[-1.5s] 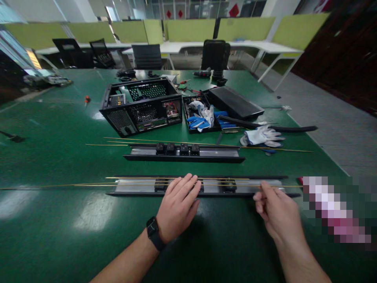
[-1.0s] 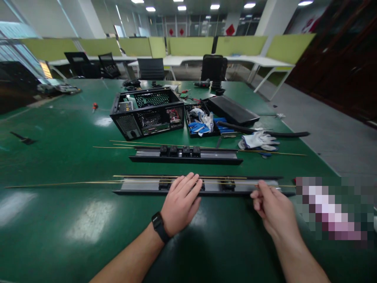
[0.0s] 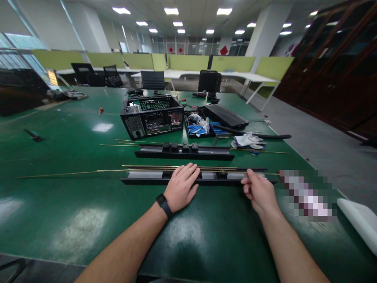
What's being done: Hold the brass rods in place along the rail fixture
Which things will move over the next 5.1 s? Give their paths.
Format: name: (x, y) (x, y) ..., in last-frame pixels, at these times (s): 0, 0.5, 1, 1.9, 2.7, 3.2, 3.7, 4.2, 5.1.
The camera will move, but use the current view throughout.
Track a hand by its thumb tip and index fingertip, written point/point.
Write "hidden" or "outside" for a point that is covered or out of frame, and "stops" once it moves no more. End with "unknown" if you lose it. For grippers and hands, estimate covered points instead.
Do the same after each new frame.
long thin brass rod: (211, 172) (218, 171) (232, 173) (236, 172) (242, 172) (246, 174) (239, 172) (243, 173) (237, 172)
right hand: (247, 168)/(246, 175) (253, 168)/(252, 175) (255, 167)/(255, 174) (251, 168)/(251, 174) (254, 167)/(253, 173) (263, 167)/(264, 174) (249, 168)/(249, 172) (260, 168)/(261, 172) (246, 167)/(244, 172)

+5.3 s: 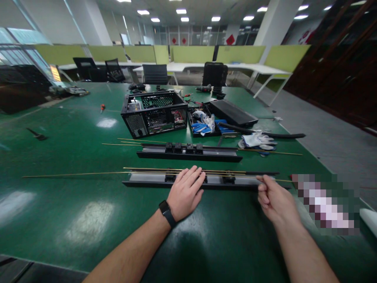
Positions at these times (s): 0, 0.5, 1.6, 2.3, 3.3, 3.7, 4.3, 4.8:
long thin brass rod: (249, 178) (244, 176) (206, 175) (188, 175) (164, 173) (162, 173) (144, 173) (138, 173)
right hand: (263, 173)/(258, 177) (262, 174)/(259, 177) (250, 175)/(247, 179) (257, 174)/(254, 177) (256, 174)/(257, 180) (256, 174)/(254, 179) (246, 175)/(245, 181) (245, 175)/(244, 181)

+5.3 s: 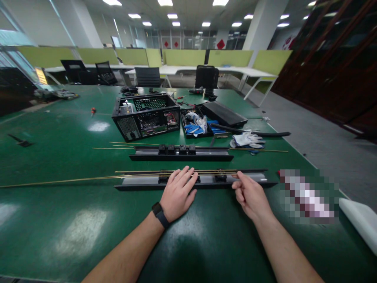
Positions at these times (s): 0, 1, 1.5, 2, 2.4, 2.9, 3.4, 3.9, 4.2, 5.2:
long thin brass rod: (130, 176) (128, 177) (127, 178) (132, 177) (129, 177) (137, 176) (140, 176) (153, 176) (152, 175) (174, 176)
right hand: (238, 172)/(236, 177) (236, 173)/(236, 179) (237, 173)/(234, 178) (246, 171)/(244, 176) (242, 172)/(241, 176) (253, 170)/(252, 176) (253, 170)/(251, 176) (261, 170)/(258, 176) (241, 172)/(239, 177) (243, 170)/(242, 177)

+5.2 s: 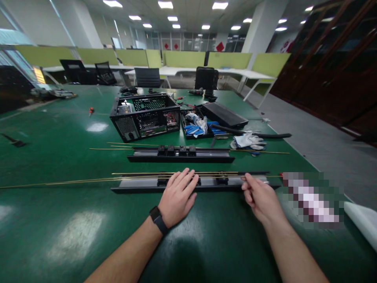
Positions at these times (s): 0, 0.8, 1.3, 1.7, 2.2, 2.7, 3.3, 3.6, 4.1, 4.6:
long thin brass rod: (174, 178) (201, 177) (216, 177) (229, 178) (241, 178) (239, 178) (243, 179) stops
right hand: (246, 173)/(245, 179) (258, 171)/(255, 177) (260, 173)/(257, 178) (263, 173)/(262, 179) (267, 174)/(266, 180) (255, 175)/(258, 181) (261, 174)/(263, 179) stops

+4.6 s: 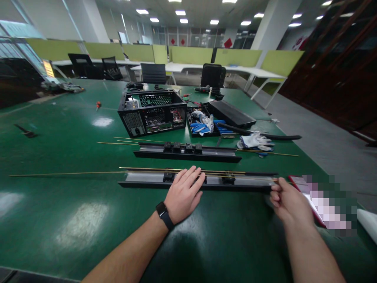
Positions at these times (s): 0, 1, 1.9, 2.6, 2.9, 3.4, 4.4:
long thin brass rod: (251, 178) (247, 177) (232, 177) (192, 176) (180, 175) (153, 174) (153, 173)

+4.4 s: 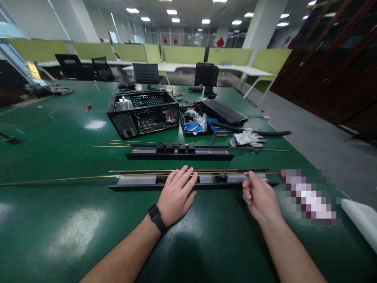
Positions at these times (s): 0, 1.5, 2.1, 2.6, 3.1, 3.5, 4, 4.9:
long thin brass rod: (144, 175) (127, 176) (116, 177) (116, 177) (115, 177) (114, 177) (120, 177) (120, 178)
right hand: (247, 171)/(244, 175) (239, 172)/(238, 176) (234, 176)/(229, 176) (231, 176)/(230, 178) (230, 175)/(229, 177) (228, 175)/(227, 174) (237, 173)/(239, 176) (238, 170)/(237, 177)

